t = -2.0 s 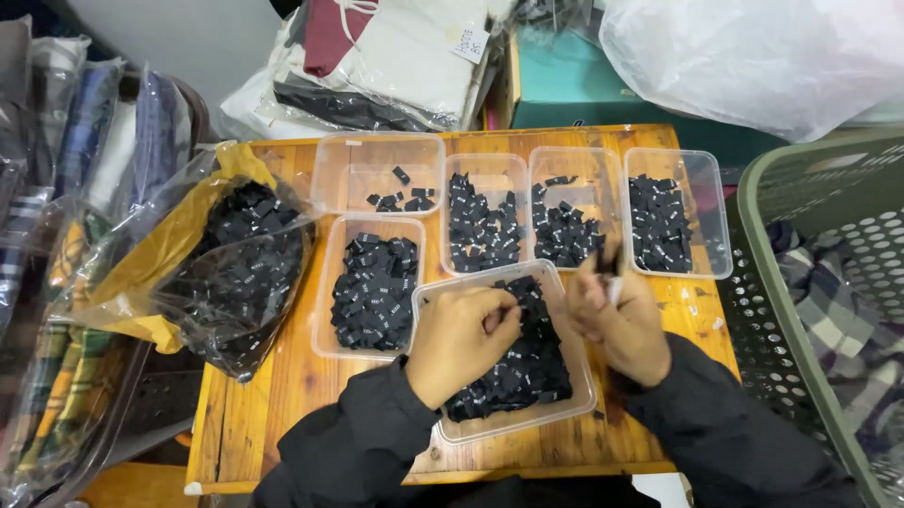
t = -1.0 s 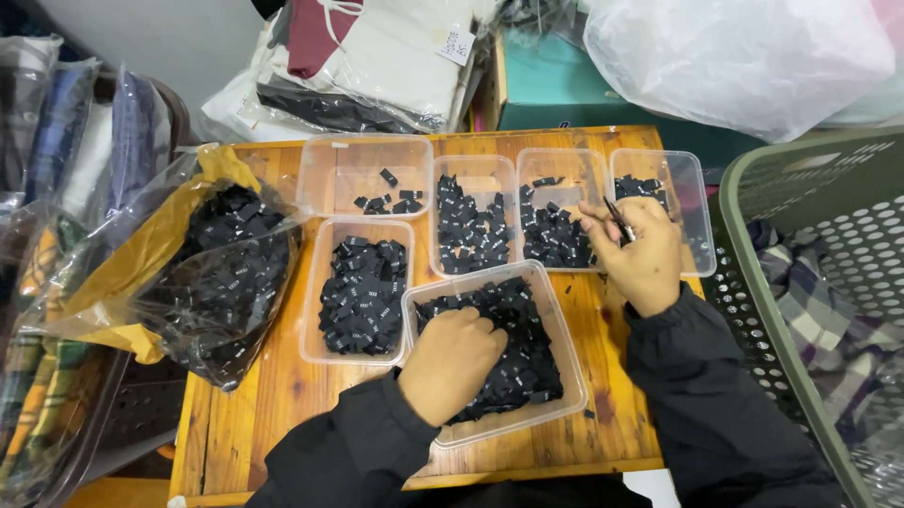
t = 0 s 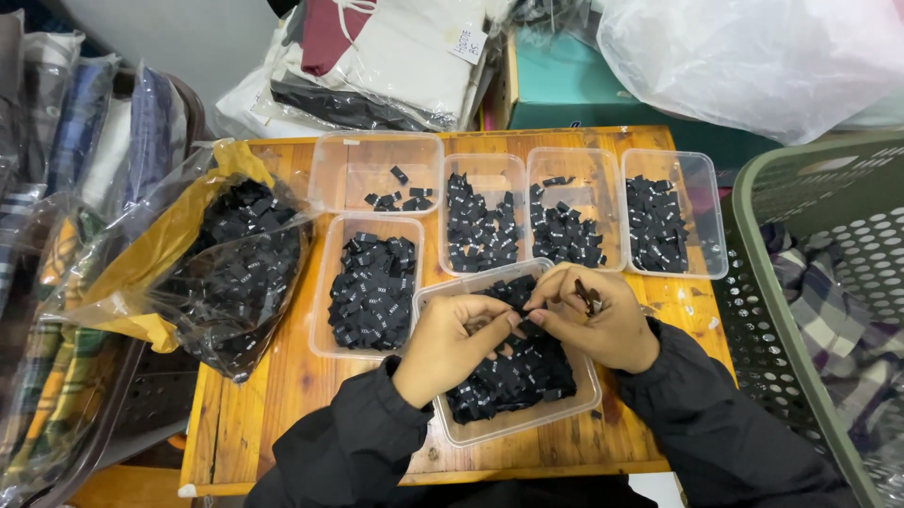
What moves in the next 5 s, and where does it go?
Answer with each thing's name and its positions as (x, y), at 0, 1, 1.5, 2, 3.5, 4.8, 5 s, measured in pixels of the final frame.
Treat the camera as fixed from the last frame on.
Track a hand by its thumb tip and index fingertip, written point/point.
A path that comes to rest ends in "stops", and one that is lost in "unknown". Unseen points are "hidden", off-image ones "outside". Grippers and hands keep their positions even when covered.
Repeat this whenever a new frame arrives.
thread snips with dark blades: (588, 298) (593, 287) (597, 288) (591, 335) (601, 298) (549, 326) (547, 329)
left hand: (513, 318)/(524, 317) (510, 312)/(519, 303) (507, 312)/(516, 309) (512, 313)/(523, 319) (535, 330)/(526, 328) (520, 313)/(519, 312) (520, 312)/(518, 312)
right hand: (524, 314)/(585, 319) (536, 298)/(584, 309) (537, 298)/(588, 310) (519, 311)/(574, 334) (542, 313)/(588, 315) (557, 304)/(527, 343) (546, 305)/(536, 346)

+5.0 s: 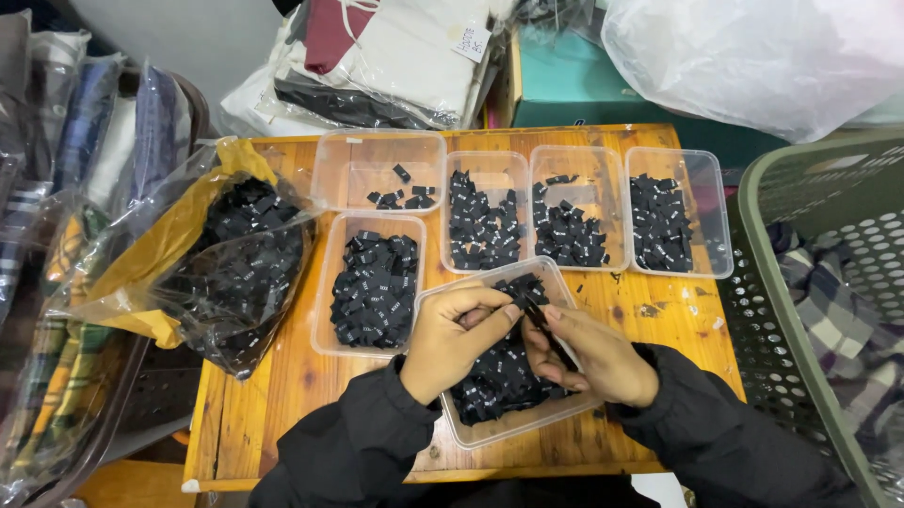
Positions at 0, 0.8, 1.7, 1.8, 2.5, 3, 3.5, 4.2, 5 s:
thread snips with dark blades: (547, 329) (538, 321) (536, 319) (536, 319) (556, 315) (553, 306) (565, 287) (560, 292) (542, 315)
left hand: (519, 311)/(516, 311) (518, 313)/(521, 315) (517, 310)/(518, 310) (519, 308)/(521, 308) (511, 309)/(520, 310) (531, 315)/(538, 305) (519, 322)/(516, 314) (517, 314)/(519, 305) (515, 289)/(516, 279)
right hand: (546, 304)/(535, 346) (542, 303)/(545, 339) (543, 304)/(548, 339) (544, 305)/(549, 339) (563, 286)/(539, 329) (519, 332)/(518, 324) (537, 313)/(531, 305) (532, 316)/(527, 307) (546, 293)/(533, 332)

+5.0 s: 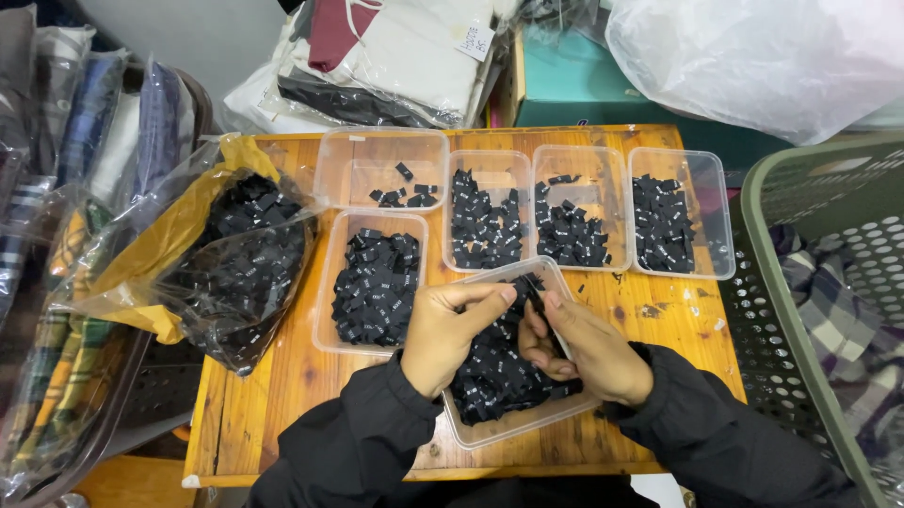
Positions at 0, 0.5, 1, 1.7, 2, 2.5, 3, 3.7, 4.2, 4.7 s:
left hand: (518, 287)/(519, 277) (519, 289)/(521, 283) (527, 304)/(526, 297) (521, 309)/(518, 307) (521, 310)/(521, 305) (516, 305)/(513, 300) stops

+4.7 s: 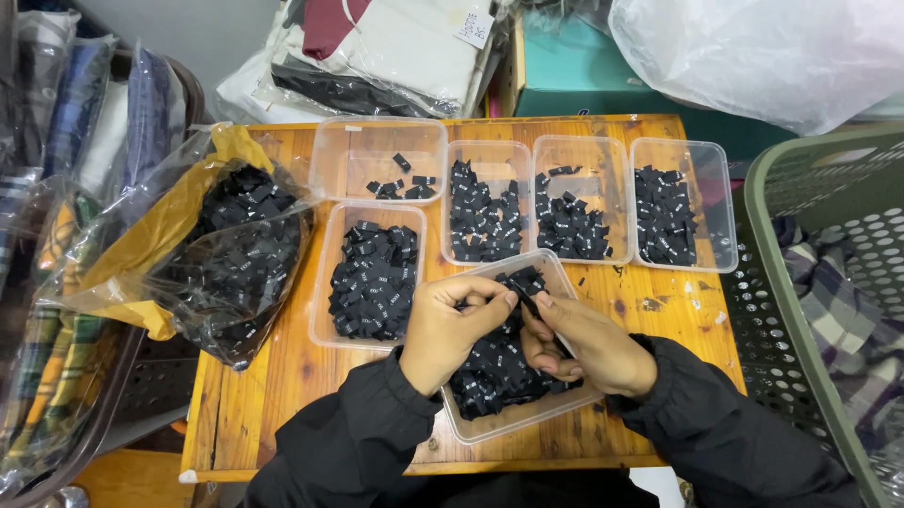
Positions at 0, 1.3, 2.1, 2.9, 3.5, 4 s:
thread snips with dark blades: (538, 312) (538, 314) (561, 284) (722, 197) (606, 290) (575, 308)
small black fabric size label: (517, 294) (518, 296) (529, 311) hidden hidden hidden
left hand: (516, 300)/(513, 296) (520, 303)/(517, 296) (524, 310)/(530, 307) (502, 304)/(532, 286) (513, 299)/(552, 267) (518, 320)/(536, 266)
right hand: (541, 289)/(543, 328) (539, 290)/(543, 331) (537, 300)/(527, 291) (676, 197)/(676, 193) (557, 285)/(548, 271) (527, 306)/(524, 295)

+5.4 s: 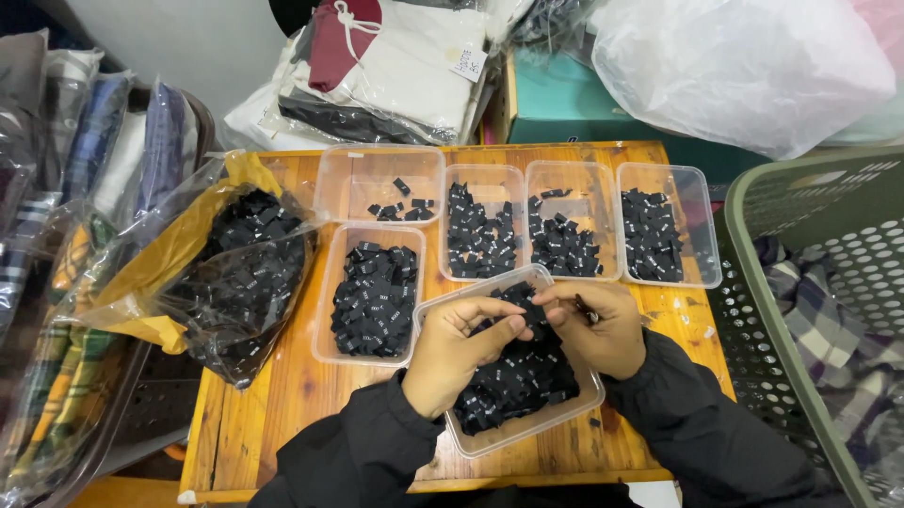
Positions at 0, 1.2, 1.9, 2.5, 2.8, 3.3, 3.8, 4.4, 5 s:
thread snips with dark blades: (586, 312) (534, 318) stops
small black fabric size label: (534, 315) (514, 307) stops
left hand: (522, 320)/(524, 306) (506, 305)/(511, 303) stops
right hand: (540, 311)/(539, 303) (541, 308)/(534, 354) (537, 308)/(541, 355) (538, 308)/(544, 357) (539, 308)/(548, 357) (537, 307)/(549, 358) (538, 307)/(548, 356) (537, 308)/(551, 362) (538, 303)/(549, 351)

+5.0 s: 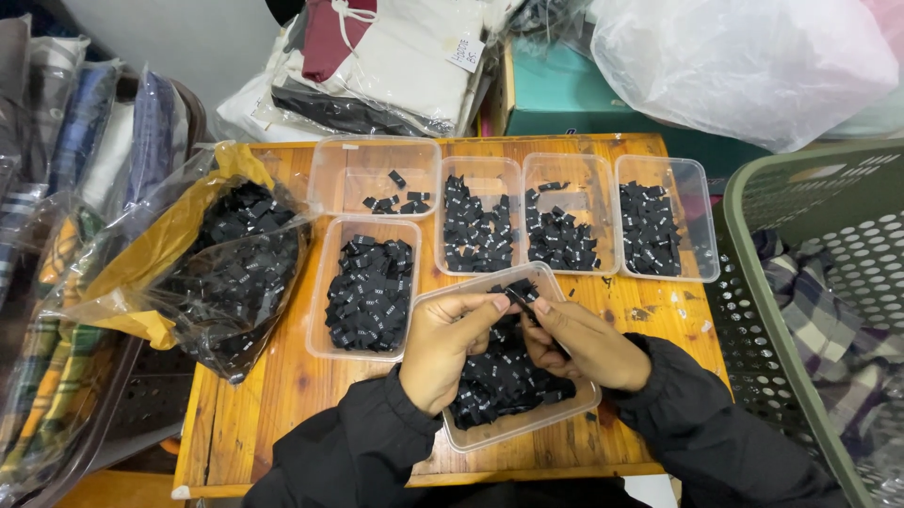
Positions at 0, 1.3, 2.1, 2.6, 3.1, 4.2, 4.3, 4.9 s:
thread snips with dark blades: (531, 313) (556, 290) (559, 286) (558, 285) (563, 284) (609, 253) (588, 298) (568, 321)
left hand: (505, 305)/(509, 297) (504, 297)/(532, 320) (518, 317)/(519, 322) (498, 301)/(507, 302) (493, 294)/(515, 307) (453, 279)/(522, 278) (453, 281)/(526, 280) (532, 333)/(527, 303)
right hand: (533, 298)/(544, 346) (535, 307)/(532, 299) (529, 308)/(531, 313) (534, 311)/(537, 317) (535, 302)/(535, 305) (572, 249)/(570, 240) (542, 300)/(541, 291) (525, 318)/(526, 324)

